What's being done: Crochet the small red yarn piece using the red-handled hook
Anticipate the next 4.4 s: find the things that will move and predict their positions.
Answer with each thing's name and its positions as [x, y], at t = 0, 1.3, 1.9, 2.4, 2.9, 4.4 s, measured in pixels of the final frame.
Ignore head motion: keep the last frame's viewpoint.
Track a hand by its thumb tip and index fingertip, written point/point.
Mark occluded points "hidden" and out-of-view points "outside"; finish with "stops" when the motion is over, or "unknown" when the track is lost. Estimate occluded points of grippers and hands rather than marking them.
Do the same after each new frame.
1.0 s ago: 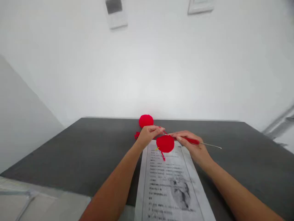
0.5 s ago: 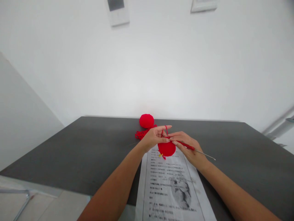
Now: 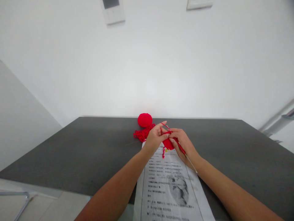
red-handled crochet hook: [181, 149] [186, 149] [187, 145] [191, 143] [187, 144] [192, 138]
small round red crochet piece: [168, 142] [155, 143] [152, 144] [151, 144] [157, 144] [161, 143]
left hand: [170, 134]/[167, 122] [161, 138]/[167, 128] [158, 140]/[166, 132] [158, 140]/[164, 133] [164, 140]/[166, 131] [164, 136]/[167, 131]
right hand: [171, 139]/[168, 137] [172, 143]/[166, 140] [173, 141]/[168, 141] [175, 141]/[171, 143] [172, 141]/[169, 140] [177, 136]/[176, 137]

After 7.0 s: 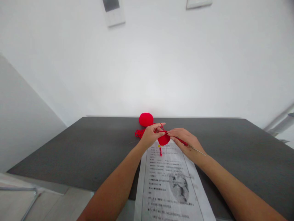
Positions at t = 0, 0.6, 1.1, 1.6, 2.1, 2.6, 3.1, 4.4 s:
red-handled crochet hook: [183, 142] [187, 140] [188, 139] [188, 138] [186, 141] [186, 140] [185, 142] [182, 145]
small round red crochet piece: [164, 139] [161, 139] [161, 140] [160, 141] [162, 145] [163, 141] [163, 144] [160, 145]
left hand: [165, 133]/[165, 124] [163, 135]/[165, 128] [163, 137]/[166, 131] [162, 137]/[164, 132] [165, 139]/[167, 134] [166, 135]/[166, 133] [168, 138]/[170, 128] [165, 141]/[171, 131]

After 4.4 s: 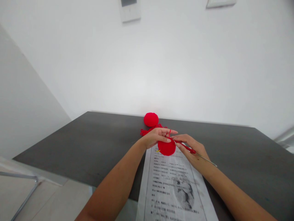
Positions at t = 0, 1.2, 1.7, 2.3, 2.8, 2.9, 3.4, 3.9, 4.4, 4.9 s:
red-handled crochet hook: [190, 149] [194, 151] [195, 149] [197, 147] [197, 145] [196, 146] [191, 151] [196, 144] [200, 144] [199, 146]
small round red crochet piece: [167, 147] [161, 142] [157, 142] [156, 142] [159, 142] [160, 144] [166, 147] [167, 142] stops
left hand: [172, 143]/[178, 133] [168, 138]/[173, 128] [166, 141]/[171, 135] [164, 140]/[168, 136] [167, 141]/[166, 137] [168, 142]/[168, 138] [173, 144]/[177, 134] [171, 135]/[173, 131] [171, 137]/[173, 132] [170, 137]/[172, 133]
right hand: [178, 144]/[174, 141] [181, 145]/[175, 143] [181, 145]/[176, 143] [182, 144]/[177, 144] [182, 141]/[178, 141] [181, 143]/[177, 143] [178, 146]/[173, 144] [182, 139]/[178, 139] [186, 138]/[181, 140] [183, 139]/[179, 143]

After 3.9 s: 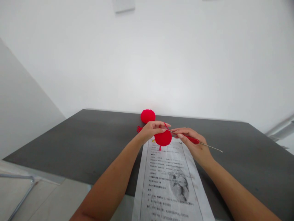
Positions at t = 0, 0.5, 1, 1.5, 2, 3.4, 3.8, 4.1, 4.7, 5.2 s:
red-handled crochet hook: [192, 139] [196, 139] [195, 141] [185, 144] [183, 144] [181, 140] [180, 137] [183, 138] [184, 137] [186, 138]
left hand: [168, 131]/[170, 127] [167, 133]/[170, 128] [166, 133]/[168, 129] [167, 134]/[169, 134] [169, 133]/[170, 125] [163, 130]/[166, 125] [162, 130]/[165, 125] [162, 131]/[165, 127] [163, 133]/[165, 129] [162, 133]/[162, 131]
right hand: [178, 135]/[174, 135] [182, 133]/[177, 136] [179, 135]/[175, 138] [174, 138]/[170, 139] [174, 139]/[167, 133] [171, 137]/[167, 133] [172, 136]/[167, 133] [173, 136]/[168, 134] stops

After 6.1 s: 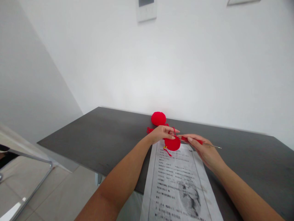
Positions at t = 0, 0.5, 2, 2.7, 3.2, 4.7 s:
red-handled crochet hook: [197, 141] [195, 145] [196, 148] [198, 147] [202, 147] [206, 147]
small round red crochet piece: [173, 143] [175, 144] [176, 142] [172, 139] [168, 136] [164, 137]
left hand: [176, 140]/[179, 133] [178, 141]/[182, 129] [181, 139]/[183, 132] [180, 138]/[183, 130] [176, 133]/[179, 127] [171, 138]/[176, 135]
right hand: [187, 138]/[182, 137] [183, 140]/[179, 139] [185, 141]/[181, 137] [186, 142]/[182, 137] [189, 141]/[184, 139] [190, 142]/[185, 143]

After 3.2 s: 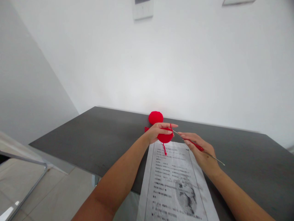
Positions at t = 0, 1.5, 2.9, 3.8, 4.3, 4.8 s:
small round red crochet piece: [165, 136] [161, 137] [171, 141] [172, 139] [174, 140] [171, 141]
left hand: [172, 133]/[176, 126] [168, 137]/[172, 135] [176, 139]/[180, 130] [176, 135]/[176, 131] stops
right hand: [185, 140]/[180, 139] [187, 142]/[182, 142] [185, 141]/[180, 140] [188, 136]/[185, 136] [185, 138]/[180, 138] [189, 136]/[184, 136]

